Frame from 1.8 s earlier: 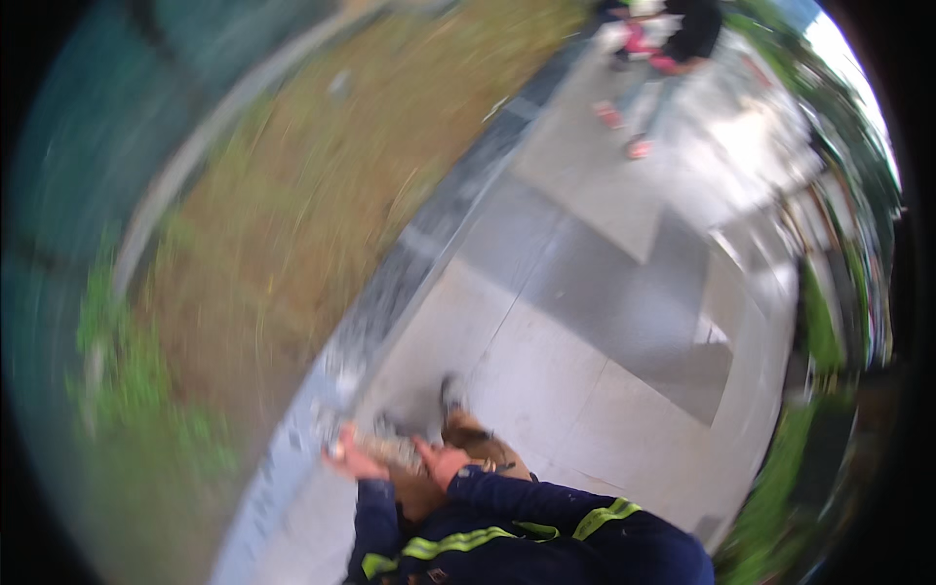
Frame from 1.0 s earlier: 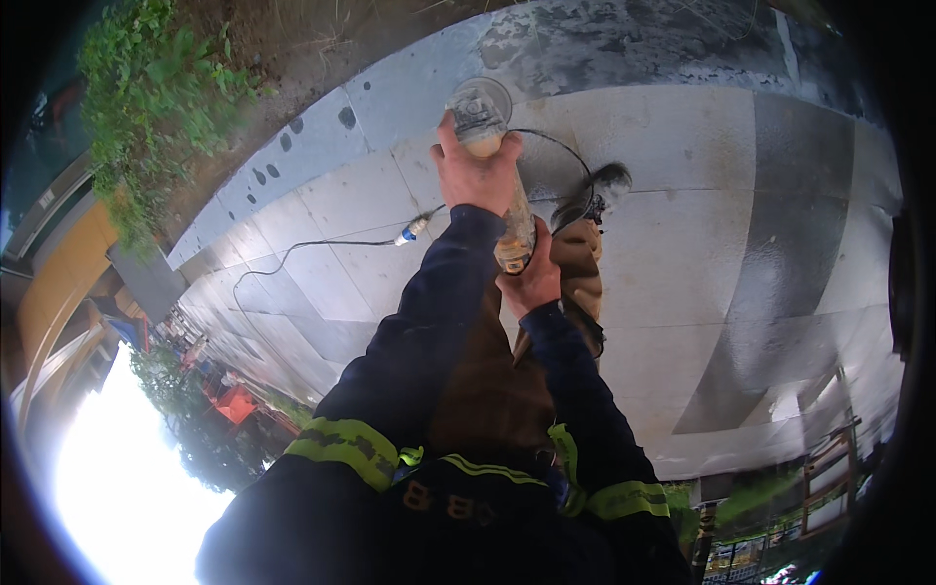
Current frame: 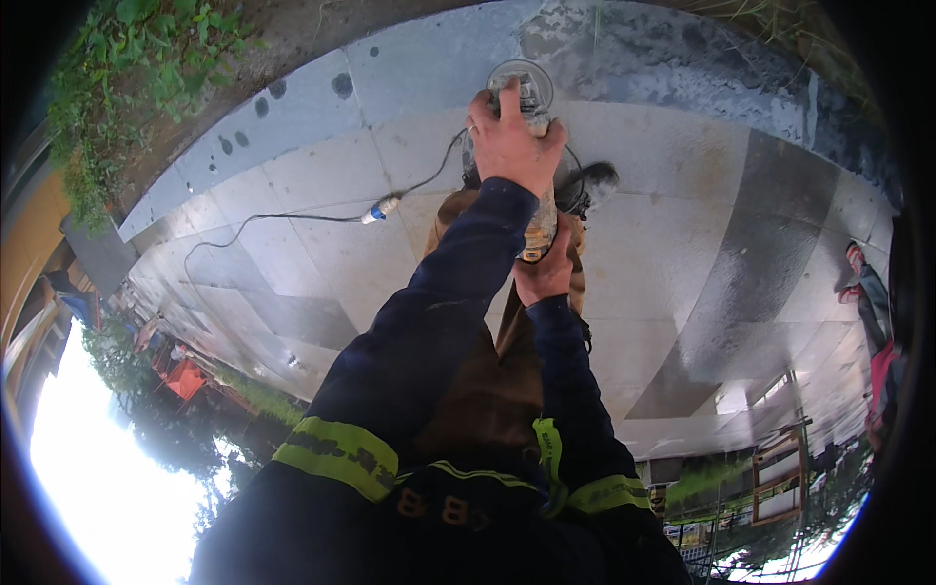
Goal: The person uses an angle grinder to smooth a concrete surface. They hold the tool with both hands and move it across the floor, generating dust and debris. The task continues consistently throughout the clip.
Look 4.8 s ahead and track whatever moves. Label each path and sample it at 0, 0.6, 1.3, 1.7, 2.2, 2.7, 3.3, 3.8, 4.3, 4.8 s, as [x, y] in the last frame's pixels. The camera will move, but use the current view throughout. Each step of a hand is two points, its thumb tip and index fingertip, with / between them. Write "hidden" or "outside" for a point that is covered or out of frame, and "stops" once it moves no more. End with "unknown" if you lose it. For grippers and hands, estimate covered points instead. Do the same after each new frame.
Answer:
dusty orange corded angle grinder: [529, 161] [556, 147] [556, 134] [567, 126] [559, 108] [564, 98] [565, 90] [564, 78] [571, 82] [579, 84]
left hand: [555, 126]/[515, 81] [581, 118]/[550, 75] [576, 105]/[544, 66] [587, 99]/[558, 62] [579, 77]/[549, 43] [577, 70]/[548, 35] [577, 61]/[550, 32] [580, 51]/[554, 22] [588, 55]/[562, 26] [595, 58]/[570, 29]
right hand: [523, 257]/[560, 212] [538, 235]/[581, 204] [546, 216]/[583, 182] [556, 208]/[590, 172] [556, 192]/[587, 156] [560, 177]/[590, 142] [562, 168]/[591, 135] [561, 153]/[587, 123] [568, 155]/[596, 125] [573, 154]/[603, 126]

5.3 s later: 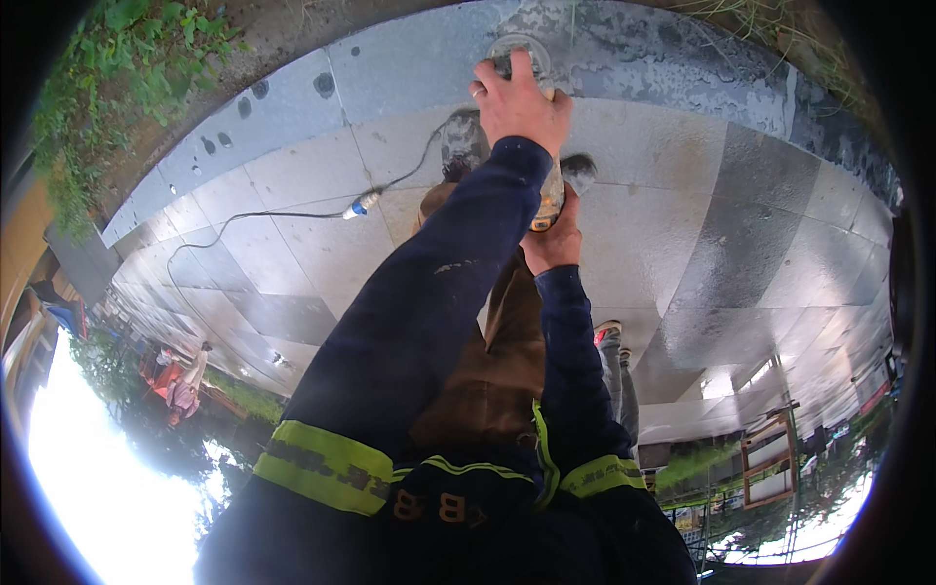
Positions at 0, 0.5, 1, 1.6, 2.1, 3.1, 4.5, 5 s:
dusty orange corded angle grinder: [532, 133] [524, 138] [532, 149] [521, 139] [529, 143] [527, 155] [540, 147] [560, 133]
left hand: [553, 96]/[519, 59] [544, 100]/[507, 65] [551, 111]/[514, 75] [545, 97]/[506, 62] [542, 102]/[504, 66] [544, 114]/[507, 78] [559, 104]/[520, 69] [577, 93]/[537, 57]
right hand: [527, 228]/[561, 186] [524, 233]/[558, 187] [532, 240]/[563, 196] [526, 233]/[556, 187] [529, 232]/[560, 186] [529, 243]/[561, 197] [544, 239]/[576, 190] [559, 229]/[591, 180]

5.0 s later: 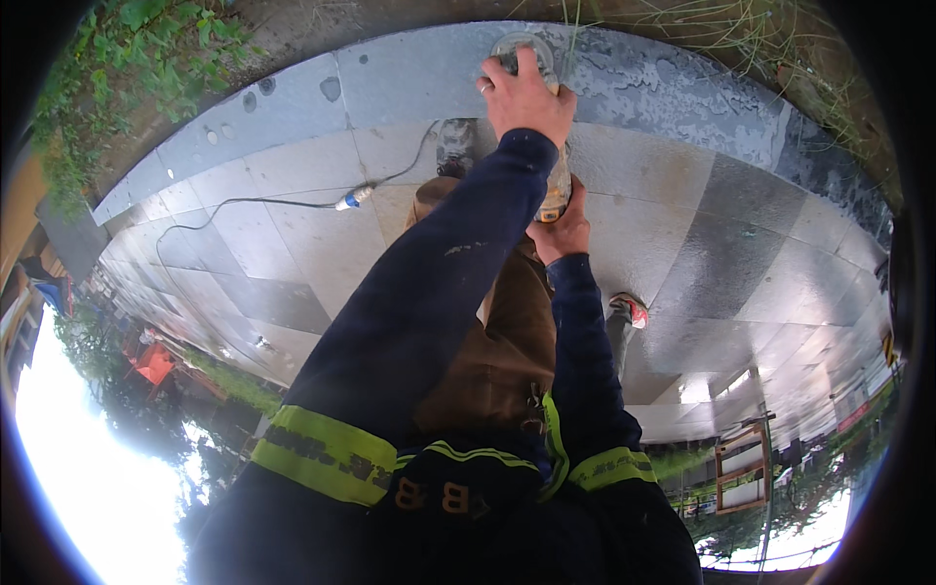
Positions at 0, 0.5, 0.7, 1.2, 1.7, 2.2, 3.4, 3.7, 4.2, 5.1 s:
dusty orange corded angle grinder: [540, 127] [543, 117] [552, 123] [532, 116] [543, 128] [558, 123] [542, 142] [504, 161] [526, 194] [535, 198]
left hand: [558, 90]/[523, 55] [569, 80]/[536, 44] [571, 84]/[536, 46] [557, 77]/[522, 40] [570, 92]/[537, 54] [582, 85]/[551, 50] [564, 107]/[528, 69] [522, 126]/[484, 92] [549, 171]/[510, 125] [565, 172]/[529, 120]
right hand: [535, 217]/[568, 172] [537, 211]/[573, 165] [540, 211]/[578, 171] [526, 208]/[562, 165] [532, 216]/[573, 172] [545, 212]/[585, 172] [534, 233]/[573, 191] [511, 250]/[541, 203] [520, 290]/[559, 248] [515, 292]/[558, 252]

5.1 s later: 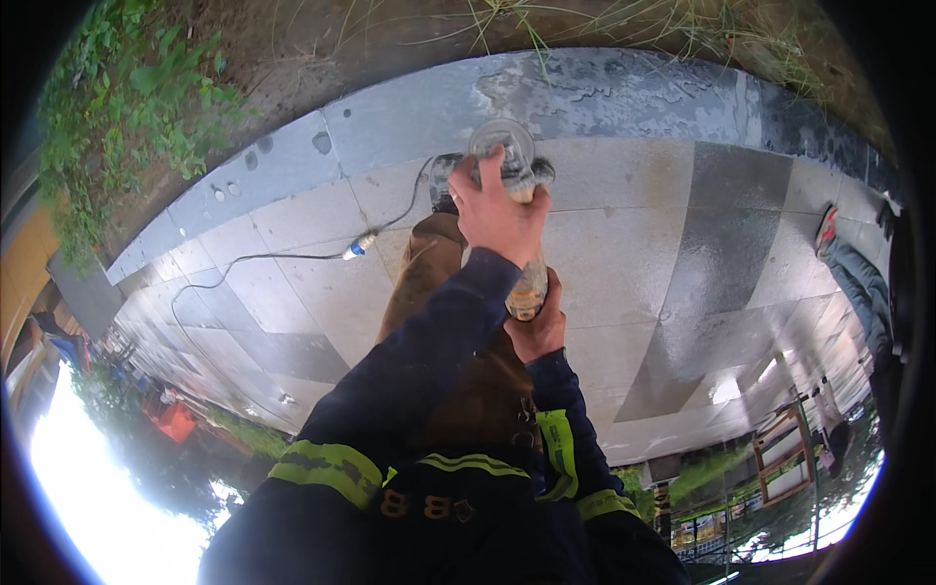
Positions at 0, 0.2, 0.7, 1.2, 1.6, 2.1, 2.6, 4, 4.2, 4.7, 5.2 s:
dusty orange corded angle grinder: [516, 218] [518, 205] [649, 273] [665, 275] [584, 250] [522, 219] [510, 192] [516, 160] stops
left hand: [537, 189]/[496, 147] [531, 157]/[492, 120] outside [356, 59]/[357, 45] [422, 189]/[417, 170] [473, 304]/[432, 293] [537, 190]/[467, 161] [531, 151]/[479, 118] [530, 153]/[477, 121] [521, 149]/[468, 121] [524, 147]/[469, 119]
right hand: [513, 310]/[548, 266] [510, 301]/[549, 256] [583, 367]/[614, 330] [593, 377]/[621, 343] [557, 353]/[591, 301] [531, 315]/[557, 262] [502, 274]/[545, 238] [503, 236]/[548, 204] [506, 238]/[552, 209] [501, 238]/[544, 205] [502, 237]/[545, 205]

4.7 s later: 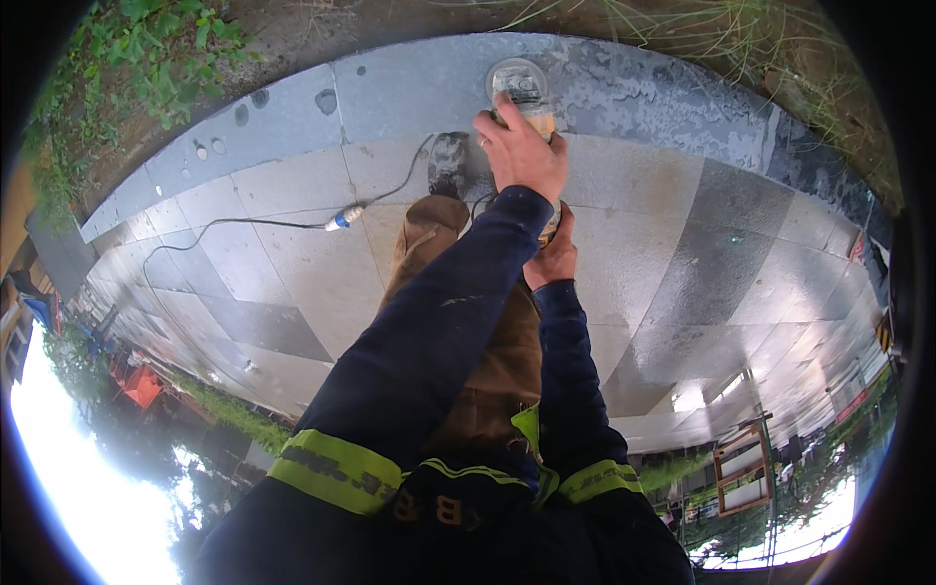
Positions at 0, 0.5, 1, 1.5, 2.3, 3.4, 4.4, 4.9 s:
dusty orange corded angle grinder: [534, 151] [536, 155] [545, 140] [543, 147] [554, 139] [540, 133] [529, 140] [538, 139]
left hand: [550, 140]/[498, 100] [553, 139]/[499, 98] [560, 130]/[509, 87] [558, 128]/[506, 90] [568, 123]/[516, 83] [558, 119]/[507, 81] [549, 129]/[497, 87] [554, 128]/[506, 85]
right hand: [512, 232]/[561, 202] [514, 231]/[562, 202] [519, 223]/[569, 195] [521, 221]/[569, 192] [527, 217]/[577, 190] [518, 214]/[567, 186] [504, 222]/[556, 196] [506, 220]/[560, 197]

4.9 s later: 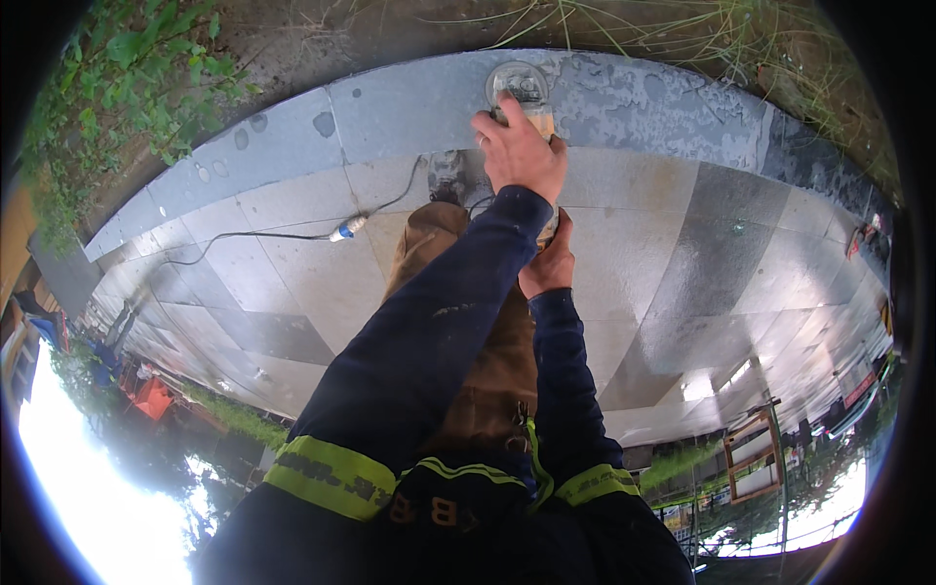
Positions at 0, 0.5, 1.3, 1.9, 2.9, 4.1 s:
dusty orange corded angle grinder: [534, 154] [535, 155] [548, 151] [545, 153] [501, 143] [564, 151]
left hand: [549, 142]/[500, 102] [553, 142]/[504, 101] [560, 141]/[511, 101] [562, 139]/[513, 100] [522, 128]/[466, 97] [580, 137]/[536, 97]
right hand: [506, 234]/[557, 208] [508, 234]/[560, 208] [522, 232]/[571, 204] [523, 228]/[572, 198] [503, 232]/[537, 189] [536, 222]/[585, 198]

